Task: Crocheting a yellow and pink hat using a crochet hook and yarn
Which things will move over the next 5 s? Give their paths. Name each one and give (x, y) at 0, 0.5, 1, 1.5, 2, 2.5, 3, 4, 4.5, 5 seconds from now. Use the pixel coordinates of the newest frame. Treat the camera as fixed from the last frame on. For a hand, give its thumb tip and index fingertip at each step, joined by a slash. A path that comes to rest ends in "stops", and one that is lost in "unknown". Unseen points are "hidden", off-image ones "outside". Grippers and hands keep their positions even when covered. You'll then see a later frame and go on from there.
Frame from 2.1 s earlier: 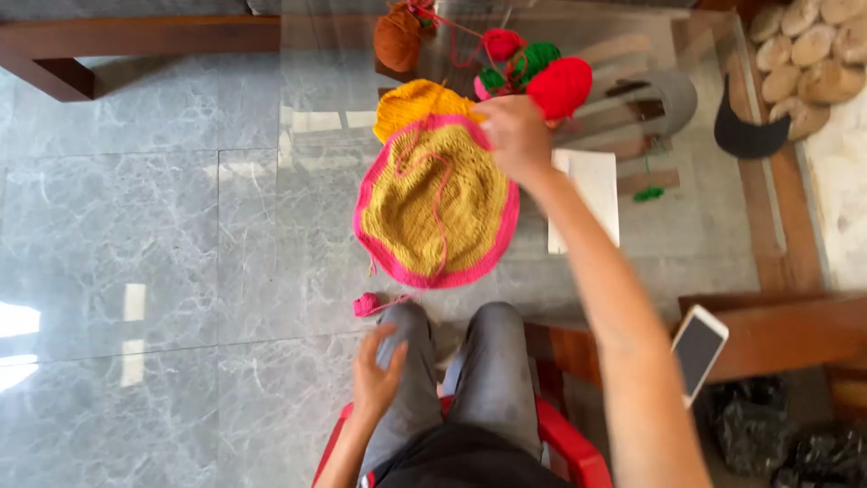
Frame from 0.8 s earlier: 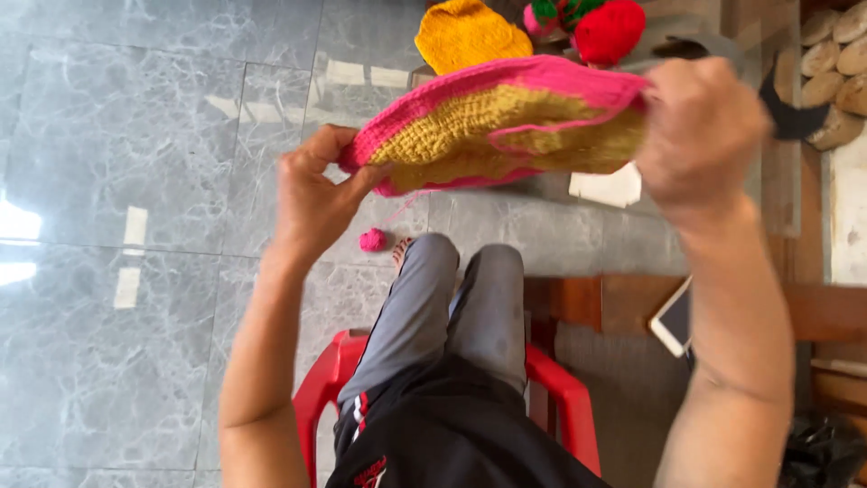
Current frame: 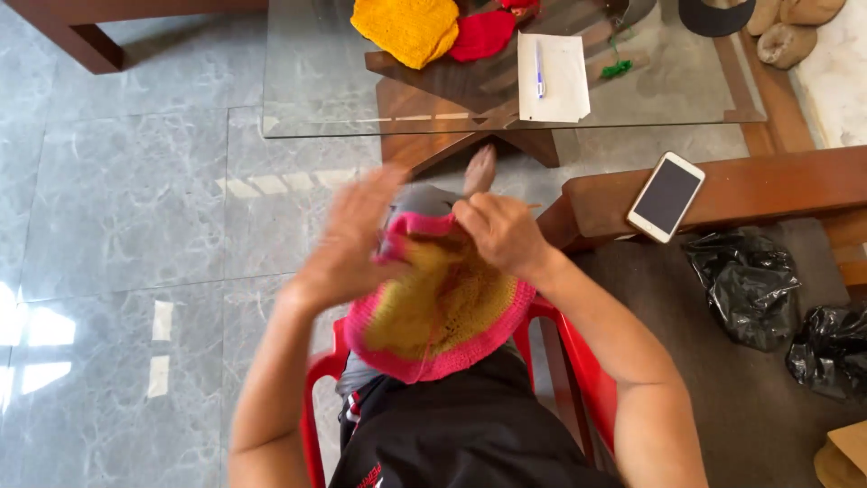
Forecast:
yellow and pink crocheted hat: (440, 298) (412, 342) (401, 337) (391, 332) (401, 335) (405, 329) (409, 328) (386, 334) (401, 347) (384, 347)
orange crochet hook: hidden (504, 267) (470, 292) (437, 317) (405, 342) (399, 328) (391, 297) (338, 295) (358, 296) (353, 291)
left hand: (404, 271)/(404, 172) (426, 299)/(433, 272) (397, 288)/(394, 291) (374, 280)/(372, 280) (406, 337)/(409, 298) (411, 353)/(421, 345) (380, 308)/(384, 302) (318, 307)/(324, 301) (342, 307)/(346, 294) (339, 303)/(342, 290)
right hand: (471, 215)/(457, 207) (433, 282)/(411, 268) (437, 299)/(451, 247) (441, 273)/(432, 270) (422, 289)/(410, 274) (608, 209)/(588, 221) (599, 206)/(588, 220) (445, 392)/(455, 382) unknown

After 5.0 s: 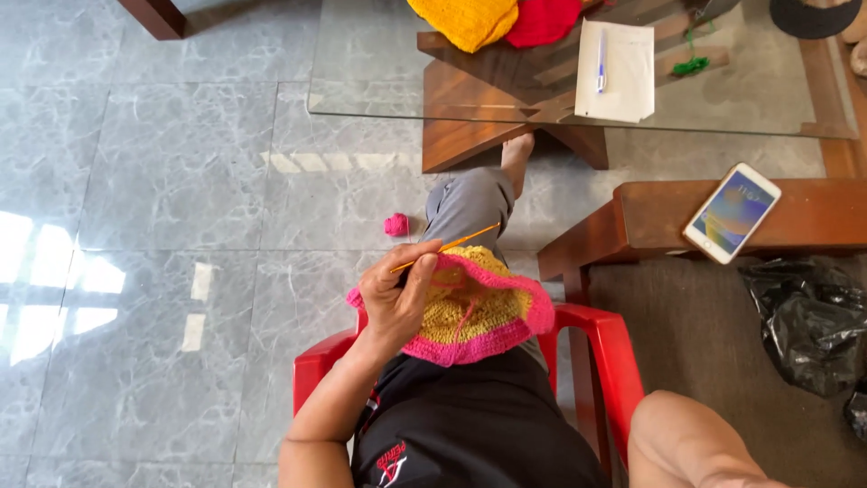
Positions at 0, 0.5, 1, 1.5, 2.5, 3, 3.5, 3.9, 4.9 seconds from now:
yellow and pink crocheted hat: (461, 306) (444, 323) (438, 318) (447, 303) (528, 260) (553, 273) (509, 273) (525, 277) (526, 275)
orange crochet hook: (444, 248) (461, 264) (513, 261) (531, 240) (671, 207) (642, 234) (626, 251) (645, 258) (619, 281)
small pink yarn ball: (397, 225) (397, 225) (397, 225) (397, 225) (397, 225) (386, 213) (375, 201) stops
left hand: (429, 256)/(435, 245) (444, 269)/(452, 258) (480, 283)/(454, 226) (472, 253)/(446, 228) (190, 261)/(226, 249) unknown
right hand: outside/(598, 464) (469, 289)/(457, 254) (477, 270)/(474, 264) (511, 231)/(502, 227) (662, 196)/(662, 202) (669, 235)/(663, 234) (603, 251)/(608, 246) (630, 256)/(621, 254) (588, 262)/(581, 255)

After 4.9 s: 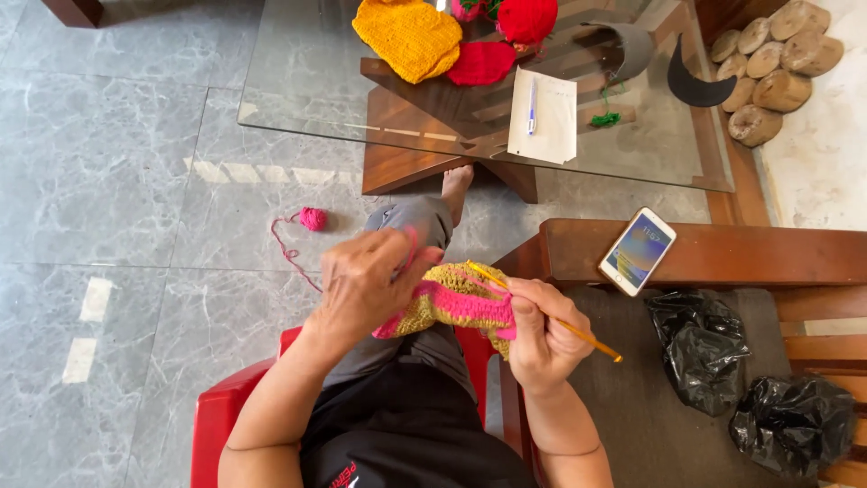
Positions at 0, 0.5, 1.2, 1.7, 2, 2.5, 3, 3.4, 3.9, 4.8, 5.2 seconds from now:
yellow and pink crocheted hat: (458, 304) (451, 312) (415, 312) (407, 320) (403, 324) (401, 323) (402, 331) (399, 333) (398, 318) (399, 328) (403, 326)
orange crochet hook: (545, 312) (535, 334) (499, 257) (498, 260) (498, 271) (496, 275) (502, 261) (497, 264) (489, 267) (483, 269) (500, 312)
left hand: (439, 260)/(426, 223) (494, 343)/(455, 232) (459, 277)/(424, 195) (445, 290)/(411, 206) (442, 289)/(407, 205) (441, 299)/(419, 220) (435, 318)/(438, 247) (440, 317)/(437, 240) (400, 278)/(408, 268) (424, 304)/(409, 233) (437, 303)/(425, 239)
right hand: (517, 292)/(511, 285) (508, 312)/(505, 302) (490, 248)/(478, 245) (487, 255)/(474, 258) (477, 270)/(465, 265) (475, 273)/(468, 275) (499, 265)/(488, 264) (481, 271)/(472, 269) (479, 268)/(468, 264) (472, 273)/(463, 271) (476, 294)/(467, 297)

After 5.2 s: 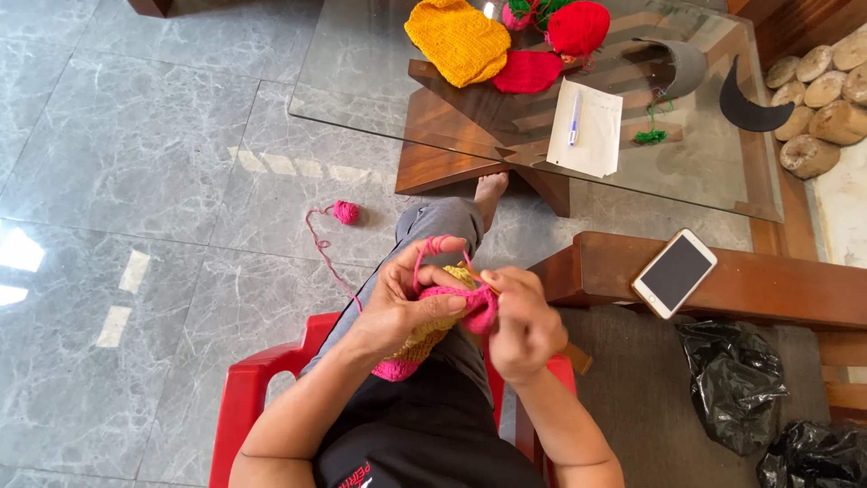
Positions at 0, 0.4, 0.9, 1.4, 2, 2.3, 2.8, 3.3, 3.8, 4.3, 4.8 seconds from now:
yellow and pink crocheted hat: (431, 323) (425, 322) (424, 326) (425, 327) (427, 326) (427, 325) (395, 310) (398, 304) (438, 316) (438, 321) (438, 325)
orange crochet hook: (528, 319) (517, 274) (524, 275) (514, 270) (518, 266) (523, 267) (512, 299) (509, 303) (517, 273) (524, 271) (525, 276)
left hand: (467, 303)/(460, 240) (453, 298)/(450, 243) (468, 302)/(457, 240) (466, 306)/(461, 245) (454, 302)/(457, 249) (465, 310)/(458, 242) (486, 274)/(443, 218) (492, 273)/(443, 228) (465, 312)/(454, 235) (457, 303)/(450, 235) (459, 312)/(454, 241)
right hand: (506, 298)/(497, 301) (516, 272)/(507, 268) (521, 272)/(509, 271) (512, 269)/(503, 267) (521, 261)/(510, 260) (520, 267)/(509, 266) (489, 285)/(487, 269) (488, 289)/(487, 269) (512, 270)/(496, 272) (519, 266)/(502, 270) (522, 272)/(505, 274)

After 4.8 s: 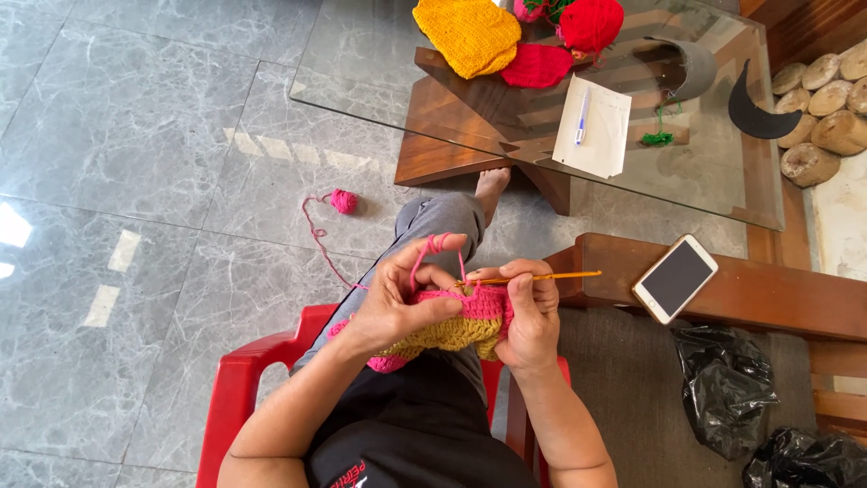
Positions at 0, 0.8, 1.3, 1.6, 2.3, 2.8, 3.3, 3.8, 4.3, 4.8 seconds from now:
yellow and pink crocheted hat: (440, 325) (442, 328) (440, 331) (439, 328) (424, 333) (429, 340) (430, 320) (424, 332) (430, 340) (430, 340)
orange crochet hook: (531, 278) (534, 275) (539, 272) (551, 301) (526, 344) (546, 311) (525, 303) (492, 294) (536, 344) (552, 322)
left hand: (463, 313)/(460, 239) (466, 309)/(461, 239) (463, 314)/(462, 250) (465, 315)/(464, 256) (466, 297)/(461, 253) (472, 314)/(463, 256) (487, 305)/(431, 208) (482, 311)/(417, 200) (466, 319)/(426, 202) (460, 316)/(445, 216)
right hand: (528, 274)/(510, 275) (529, 273)/(511, 273) (536, 273)/(516, 276) (531, 301)/(515, 299) (489, 325)/(485, 308) (527, 306)/(511, 305) (501, 296)/(501, 288) (488, 319)/(475, 314) (528, 354)/(516, 334) (562, 327)/(538, 316)

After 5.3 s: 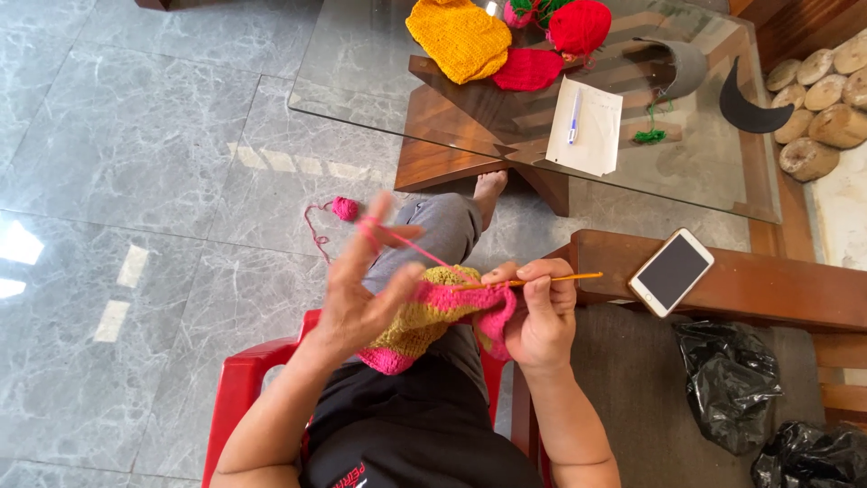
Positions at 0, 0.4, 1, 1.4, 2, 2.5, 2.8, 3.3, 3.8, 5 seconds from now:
yellow and pink crocheted hat: (431, 312) (431, 321) (444, 325) (442, 321) (427, 329) (427, 332) (427, 332) (420, 323) (420, 317) (431, 342)
orange crochet hook: (531, 281) (518, 298) (534, 314) (495, 312) (521, 342) (512, 349) (510, 357) (504, 339) (490, 313) (526, 369)
left hand: (425, 272)/(394, 197) (427, 287)/(411, 195) (481, 323)/(399, 201) (486, 304)/(410, 205) (451, 297)/(411, 199) (467, 302)/(421, 202) (457, 298)/(409, 199) (474, 310)/(426, 219) (473, 302)/(409, 217) (446, 311)/(451, 224)
right hand: (539, 280)/(523, 280) (534, 292)/(517, 294) (530, 314)/(517, 308) (480, 320)/(475, 315) (514, 352)/(503, 337) (500, 351)/(500, 337) (491, 352)/(488, 334) (491, 347)/(490, 332) (480, 311)/(474, 304) (520, 370)/(514, 357)

